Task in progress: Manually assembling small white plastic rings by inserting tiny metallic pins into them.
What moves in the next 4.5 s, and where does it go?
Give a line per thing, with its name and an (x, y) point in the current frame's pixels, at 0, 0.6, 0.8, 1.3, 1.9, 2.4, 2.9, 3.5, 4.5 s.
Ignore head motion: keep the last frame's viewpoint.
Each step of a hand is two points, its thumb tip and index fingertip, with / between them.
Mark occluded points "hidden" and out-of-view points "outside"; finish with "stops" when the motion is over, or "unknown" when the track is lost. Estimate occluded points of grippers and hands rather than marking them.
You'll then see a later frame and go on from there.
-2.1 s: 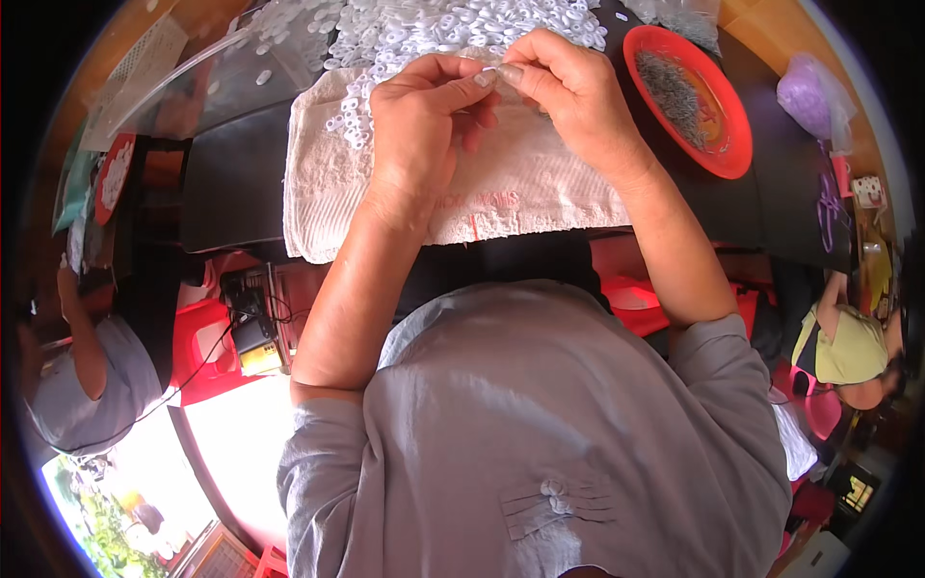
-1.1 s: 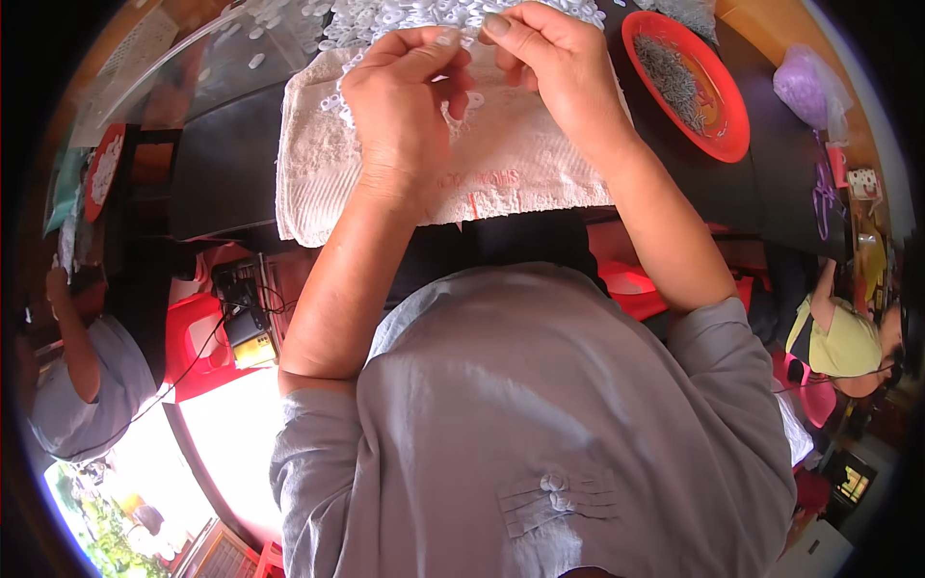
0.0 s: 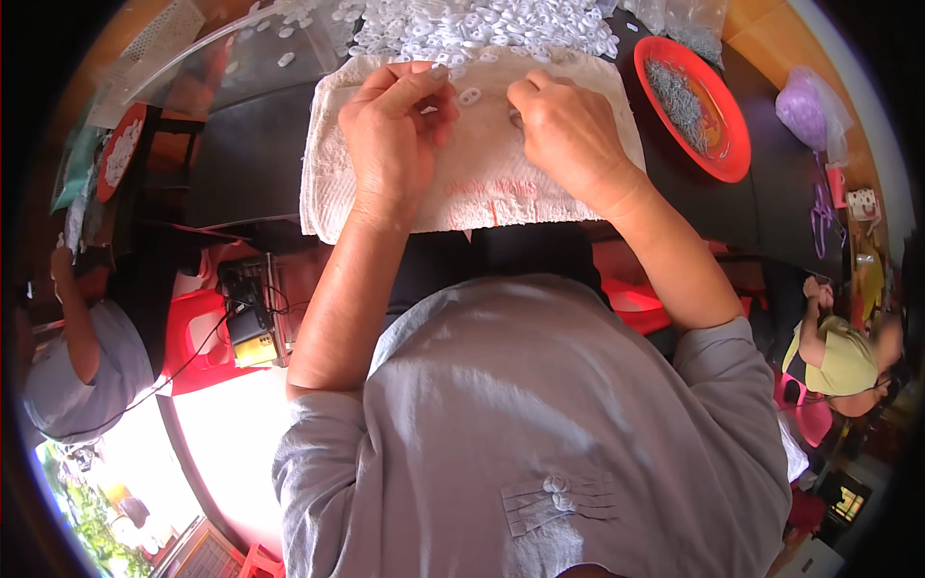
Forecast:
small white plastic ring: (444, 71) (473, 69) (483, 71) (479, 75) (505, 54) (510, 48) (501, 58) (498, 66) hidden
left hand: (433, 73)/(434, 73) (458, 74)/(462, 75) (467, 76)/(472, 79) (469, 76)/(470, 83) (470, 69)/(475, 77) unknown
right hand: (530, 108)/(521, 96) (504, 69)/(497, 64) (506, 68)/(507, 66) (498, 72)/(497, 67) (519, 57)/(504, 44) (524, 55)/(508, 40) (519, 58)/(504, 49) (515, 63)/(503, 62) (508, 119)/(513, 112)

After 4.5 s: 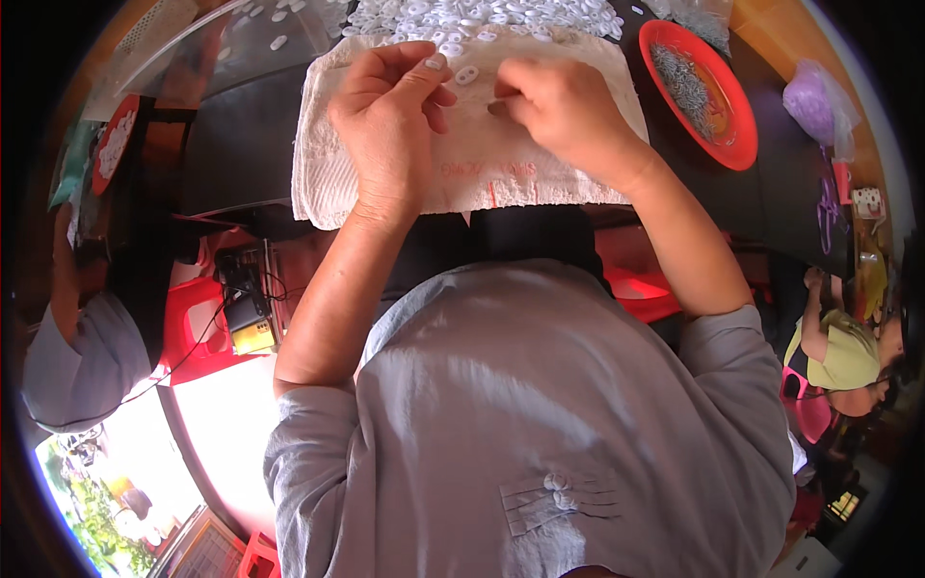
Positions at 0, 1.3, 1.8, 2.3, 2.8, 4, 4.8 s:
white oval plastic cap: (465, 75) (510, 97) hidden hidden hidden hidden hidden
left hand: (434, 61)/(433, 54) (513, 118)/(503, 89) unknown
right hand: (504, 96)/(510, 90) (514, 82)/(522, 107) (598, 50)/(601, 59) (570, 101)/(565, 97) (525, 38)/(530, 44) (524, 34)/(505, 23) (516, 44)/(498, 35)

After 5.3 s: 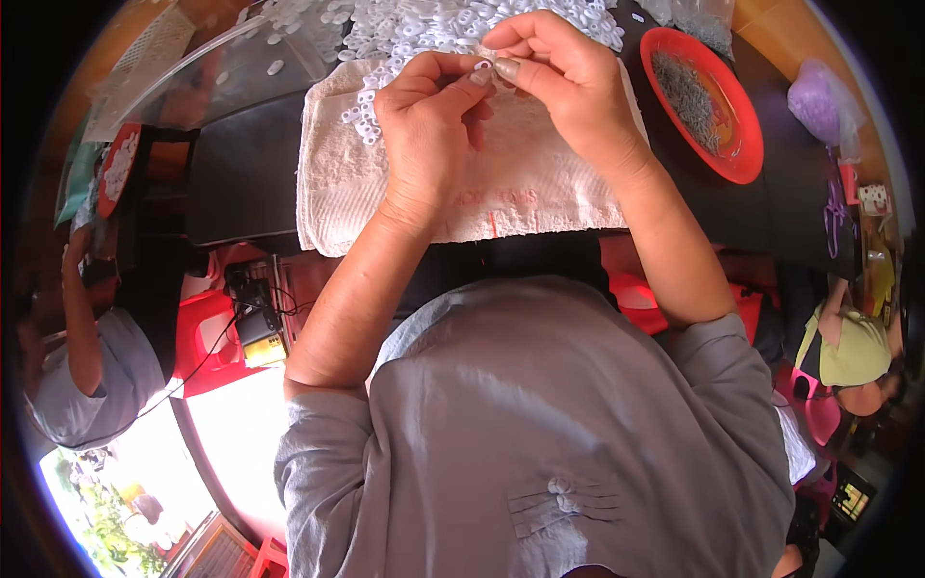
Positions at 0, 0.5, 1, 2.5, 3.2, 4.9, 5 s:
small white plastic ring: (484, 66) (492, 70) (484, 58) (477, 62) (395, 81) (484, 80) (485, 83)
white oval plastic cap: hidden hidden hidden hidden (472, 97) (489, 71) (489, 74)
left hand: (483, 76)/(484, 75) (490, 76)/(488, 74) (473, 68)/(478, 71) (473, 65)/(474, 72) (386, 78)/(390, 82) (481, 86)/(477, 77) (486, 91)/(478, 76)
right hand: (505, 59)/(500, 48) (510, 74)/(505, 60) (511, 53)/(500, 53) (496, 56)/(496, 49) (501, 67)/(502, 63) (502, 67)/(495, 69) (504, 68)/(497, 71)

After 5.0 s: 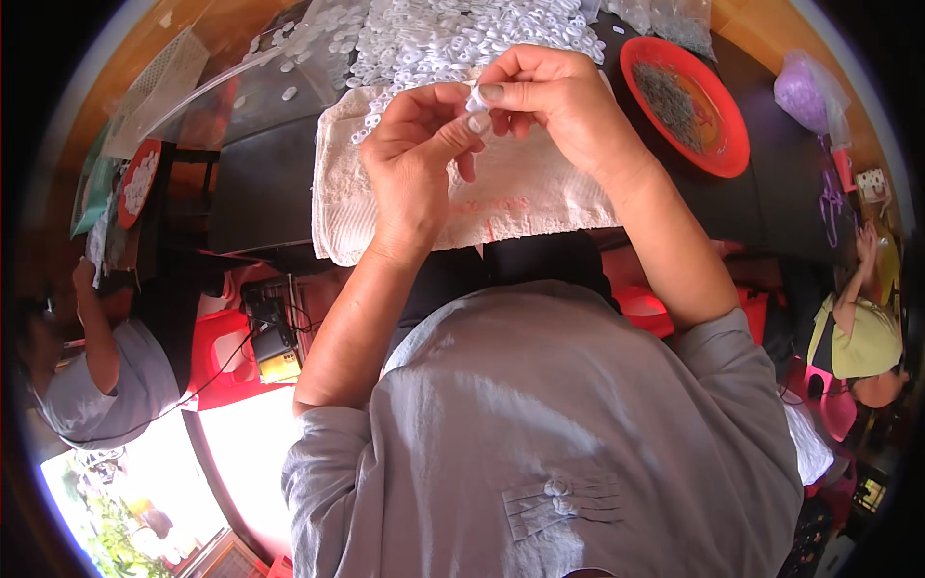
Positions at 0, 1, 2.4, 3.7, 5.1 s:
small white plastic ring: (474, 104) (490, 140) (490, 149) (493, 136) (494, 133)
white oval plastic cap: (477, 95) (491, 135) (492, 143) (510, 121) (501, 126)
left hand: (475, 111)/(467, 98) (505, 152)/(489, 128) (524, 162)/(497, 135) (489, 141)/(488, 147) (490, 140)/(493, 141)
right hand: (490, 89)/(484, 93) (498, 123)/(504, 151) (501, 131)/(509, 156) (519, 118)/(517, 132) (509, 122)/(509, 136)

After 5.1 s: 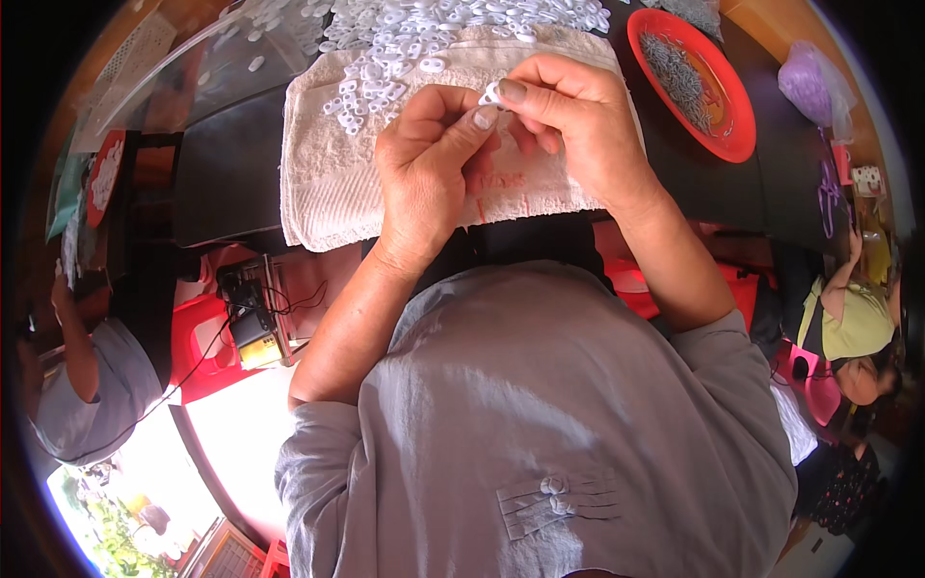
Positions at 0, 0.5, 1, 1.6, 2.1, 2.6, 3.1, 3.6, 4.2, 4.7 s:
small white plastic ring: (486, 101) hidden hidden (521, 126) (502, 129) hidden hidden hidden hidden hidden
white oval plastic cap: (494, 92) hidden hidden (523, 121) (502, 127) hidden hidden hidden hidden hidden
left hand: (481, 108)/(484, 109) (467, 110)/(466, 101) (469, 108)/(464, 99) (513, 139)/(515, 109) (500, 145)/(493, 117) unknown
right hand: (504, 88)/(503, 104) (523, 111)/(534, 106) (528, 116)/(517, 110) (534, 115)/(542, 138) (540, 104)/(538, 123) (559, 85)/(553, 76) (545, 90)/(542, 87) (500, 49)/(507, 50) (486, 74)/(487, 69) (491, 66)/(487, 59)

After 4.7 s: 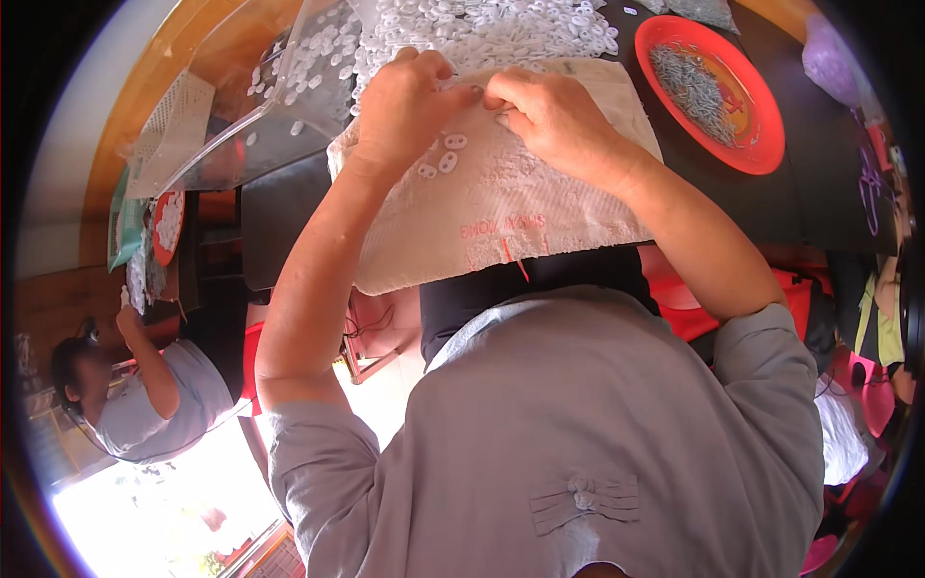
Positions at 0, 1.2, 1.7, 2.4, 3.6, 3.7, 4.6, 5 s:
small white plastic ring: hidden hidden hidden hidden hidden hidden (499, 105) (481, 93)
left hand: (464, 92)/(447, 79) (446, 87)/(448, 78) (447, 123)/(445, 112) (463, 107)/(475, 121) (444, 126)/(445, 120) (446, 129)/(444, 124) (497, 111)/(490, 103) (469, 96)/(471, 97)
right hand: (509, 111)/(503, 105) (510, 107)/(502, 103) (509, 110)/(495, 101) (499, 110)/(469, 90) (495, 120)/(494, 113) (493, 119)/(494, 112) (501, 92)/(493, 89) (501, 95)/(491, 91)

